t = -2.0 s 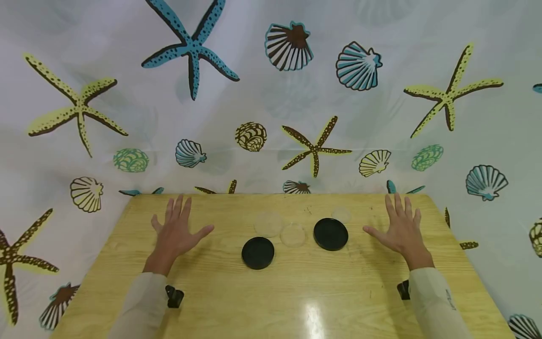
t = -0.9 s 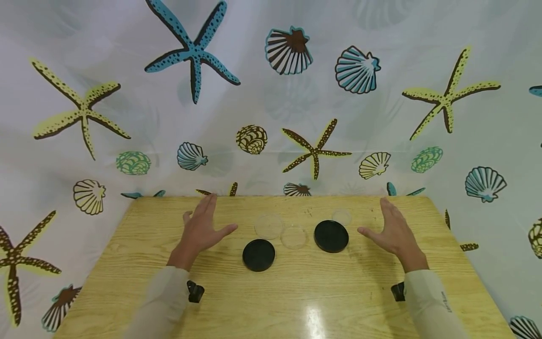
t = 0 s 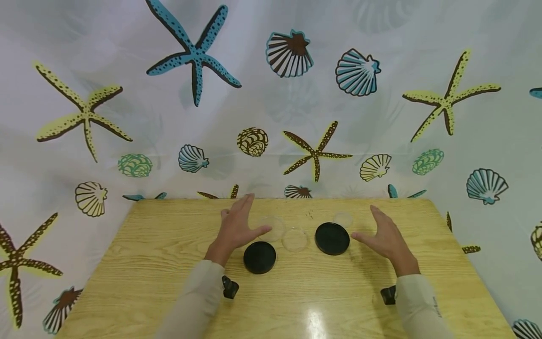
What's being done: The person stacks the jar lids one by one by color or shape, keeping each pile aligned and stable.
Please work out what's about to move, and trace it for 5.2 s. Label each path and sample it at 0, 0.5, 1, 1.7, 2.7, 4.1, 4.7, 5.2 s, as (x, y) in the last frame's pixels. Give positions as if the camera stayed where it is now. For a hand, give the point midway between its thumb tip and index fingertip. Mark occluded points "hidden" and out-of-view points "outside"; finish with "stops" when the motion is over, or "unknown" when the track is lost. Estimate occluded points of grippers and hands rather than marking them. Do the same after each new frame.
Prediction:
left hand: (249, 206) (262, 209) (279, 213) (293, 220) (301, 229) stops

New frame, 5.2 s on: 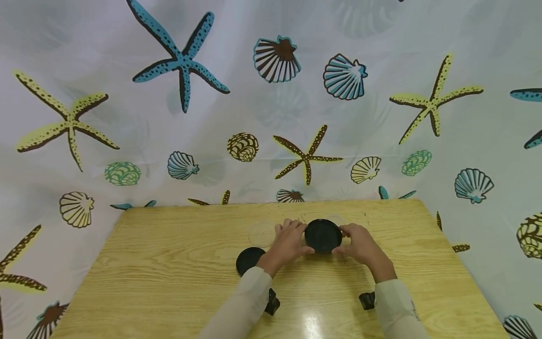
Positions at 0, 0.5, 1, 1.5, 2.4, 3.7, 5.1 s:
larger black jar lid: (323, 235) (316, 236) (309, 242) (300, 250) (287, 268) (284, 285) (282, 287)
left hand: (294, 230) (287, 233) (281, 238) (273, 246) (262, 264) (260, 278) (254, 275)
right hand: (315, 233) (308, 234) (302, 238) (294, 246) (283, 261) (281, 278) (280, 267)

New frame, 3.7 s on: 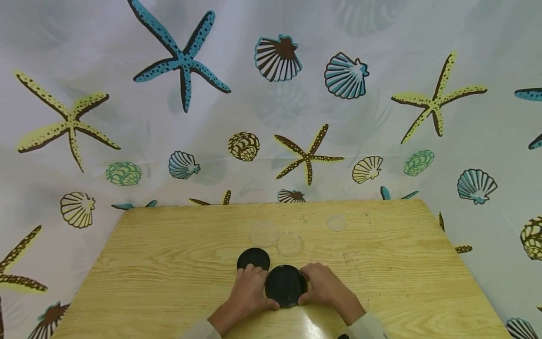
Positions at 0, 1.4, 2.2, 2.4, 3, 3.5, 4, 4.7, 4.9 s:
left hand: (261, 279) (254, 275) (237, 255) stops
right hand: (282, 278) (281, 267) (266, 249) (262, 249) (250, 250) stops

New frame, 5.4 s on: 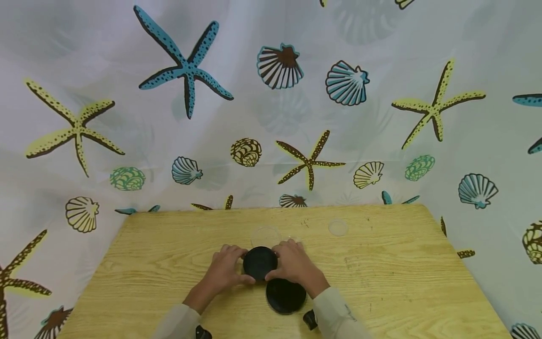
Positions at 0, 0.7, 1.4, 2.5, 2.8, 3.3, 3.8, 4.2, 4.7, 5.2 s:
smaller black jar lid: (260, 264) (270, 266) (280, 276) (286, 290) stops
left hand: (241, 256) (249, 259) (257, 267) (262, 278) (262, 280) (262, 280) (261, 277) (255, 265) (249, 252) (247, 244)
right hand: (255, 255) (264, 257) (273, 267) (277, 279) (277, 281) (278, 281) (279, 274) (277, 262) (274, 247) (269, 235)

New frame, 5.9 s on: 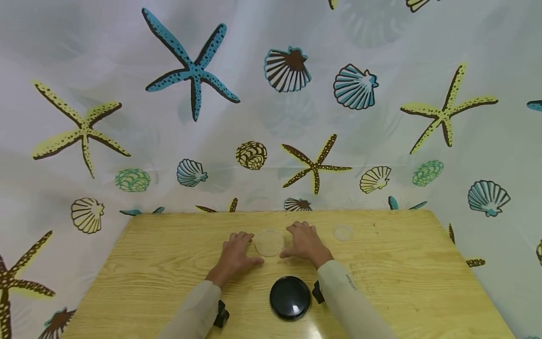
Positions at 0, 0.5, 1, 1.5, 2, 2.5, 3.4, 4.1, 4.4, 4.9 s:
large clear plastic lid: (269, 243) (269, 243) (270, 243) (270, 243) (269, 241) (273, 239) (288, 242) (301, 253) (309, 258) (321, 267)
left hand: (247, 239) (249, 237) (250, 237) (250, 237) (250, 234) (253, 233) (265, 236) (278, 246) (283, 250) (294, 257)
right hand: (268, 234) (265, 234) (263, 236) (262, 237) (263, 233) (266, 232) (280, 235) (293, 245) (299, 250) (310, 257)

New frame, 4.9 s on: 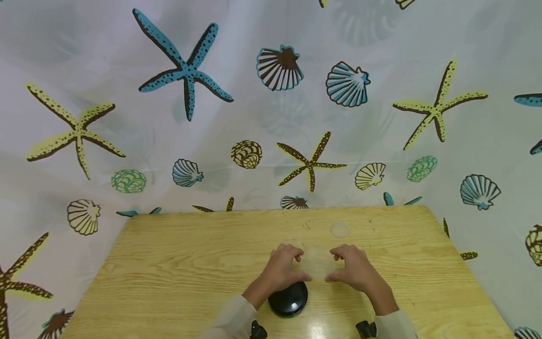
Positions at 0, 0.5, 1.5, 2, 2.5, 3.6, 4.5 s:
large clear plastic lid: (317, 264) (324, 272) (328, 286) stops
left hand: (291, 255) (296, 263) (302, 275) (300, 277) (297, 270) (280, 245) (270, 244)
right hand: (307, 255) (313, 264) (318, 277) (317, 279) (317, 270) (300, 241) (286, 239)

